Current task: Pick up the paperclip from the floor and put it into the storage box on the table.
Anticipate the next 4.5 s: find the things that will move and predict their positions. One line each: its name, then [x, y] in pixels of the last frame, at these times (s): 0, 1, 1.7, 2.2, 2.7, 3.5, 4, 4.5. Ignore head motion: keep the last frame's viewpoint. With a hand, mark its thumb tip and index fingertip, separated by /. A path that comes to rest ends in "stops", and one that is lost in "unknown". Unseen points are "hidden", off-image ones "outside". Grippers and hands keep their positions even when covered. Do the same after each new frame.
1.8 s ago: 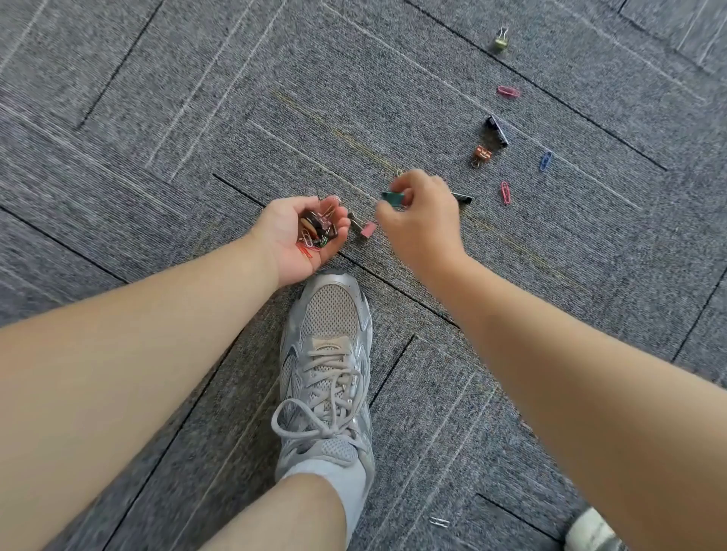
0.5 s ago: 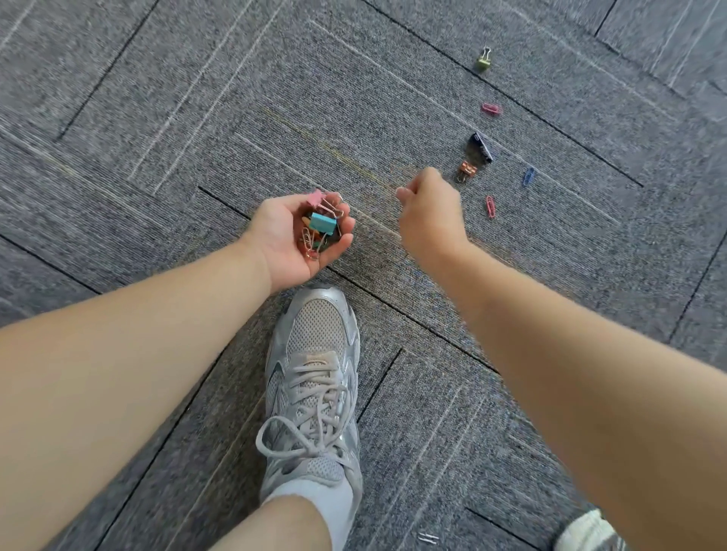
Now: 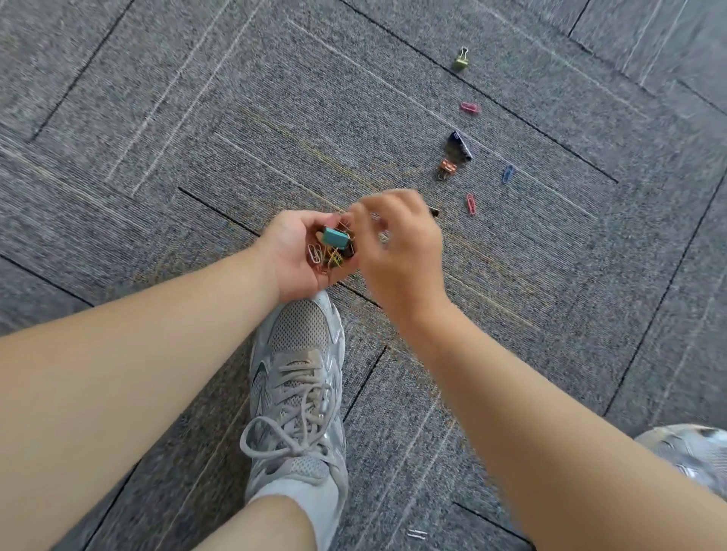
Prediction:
bunch of assorted clips: [328, 250] [322, 245] [326, 247] [348, 242] [378, 213] [368, 223] [369, 223] [354, 219]
teal binder clip: [335, 239] [325, 235] [329, 236] [353, 231] [384, 203] [373, 214] [374, 213] [360, 208]
pink binder clip: [333, 222] [323, 218] [329, 219] [354, 215] [385, 186] [373, 196] [375, 196] [360, 190]
yellow paperclip: [335, 258] [327, 253] [331, 255] [355, 251] [383, 221] [372, 231] [373, 231] [358, 226]
black and gold battery: [433, 211] [433, 211] [407, 271] [485, 240] hidden hidden [494, 185] hidden
left hand: [339, 222]/[356, 222] [331, 218]/[349, 216] [336, 220]/[354, 218] [360, 218]/[378, 215] [392, 188]/[410, 187] [381, 197]/[397, 199] [381, 197]/[398, 199] [367, 190]/[383, 191]
right hand: [357, 205]/[357, 202] [404, 233]/[422, 223] [434, 255]/[414, 255] [481, 237]/[473, 231] [498, 167]/[499, 180] [474, 202]/[470, 200] [489, 174]/[486, 163] [475, 125]/[477, 148]

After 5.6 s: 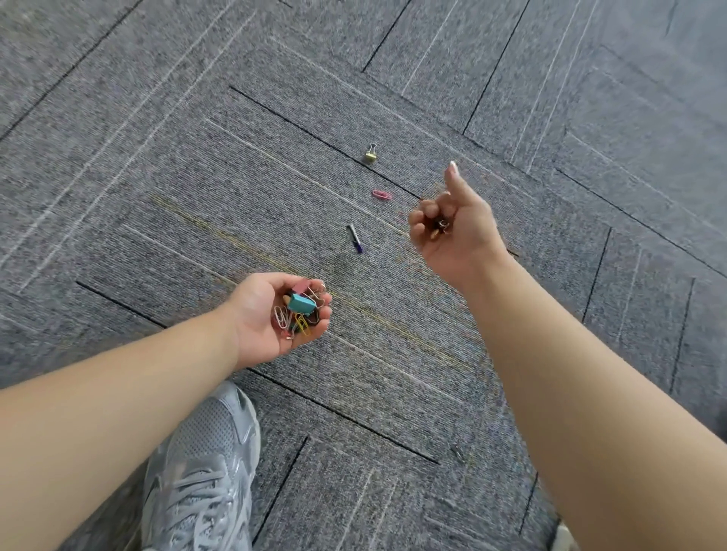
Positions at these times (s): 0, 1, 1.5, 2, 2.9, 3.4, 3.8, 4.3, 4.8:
bunch of assorted clips: [296, 315] [289, 259] [277, 275] [262, 266] [235, 250] [259, 251] [282, 360] [244, 287] [267, 220]
teal binder clip: [301, 303] [286, 260] [278, 274] [263, 266] [236, 253] [260, 254] [283, 365] [244, 289] [266, 220]
yellow paperclip: [300, 325] [293, 309] [303, 287] [307, 288] hidden hidden hidden hidden hidden
dark blue binder clip: [354, 239] [398, 191] hidden hidden hidden hidden hidden hidden hidden
yellow-green binder clip: [370, 156] [370, 156] [370, 156] [379, 159] [394, 166] hidden hidden hidden hidden
left hand: [309, 285]/[325, 290] [321, 231]/[303, 239] [306, 234]/[307, 257] [307, 299]/[284, 275] [255, 232]/[245, 232] [272, 228]/[269, 235] [314, 327]/[303, 345] [272, 264]/[260, 272] [294, 201]/[289, 201]
right hand: [449, 168]/[449, 210] [387, 190]/[392, 187] [396, 183]/[393, 186] [372, 155]/[375, 148] [397, 174]/[412, 161] [476, 215]/[474, 231] [567, 363]/[572, 388] [428, 266]/[428, 266] [383, 186]/[389, 184]

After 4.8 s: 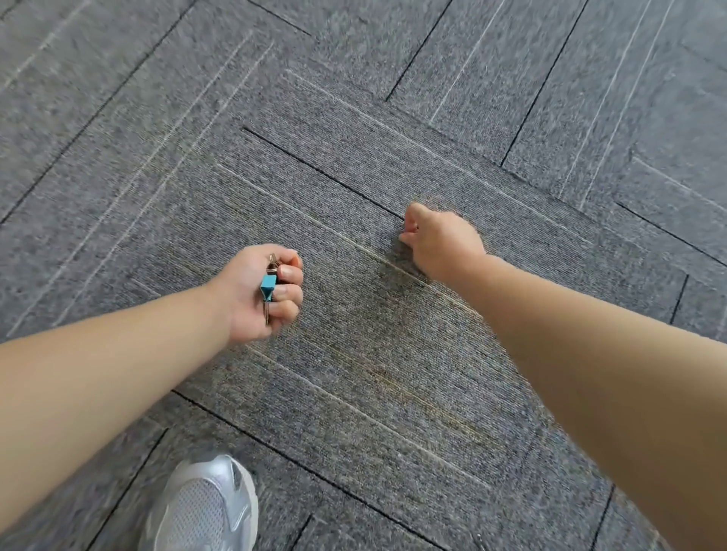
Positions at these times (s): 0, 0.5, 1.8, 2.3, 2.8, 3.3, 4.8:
bunch of assorted clips: [269, 284] [414, 426] hidden hidden hidden hidden hidden
teal binder clip: [268, 284] [414, 424] hidden hidden hidden hidden hidden
left hand: [300, 260]/[293, 264] [444, 387]/[439, 425] unknown
right hand: [405, 231]/[411, 226] [699, 368]/[695, 414] unknown

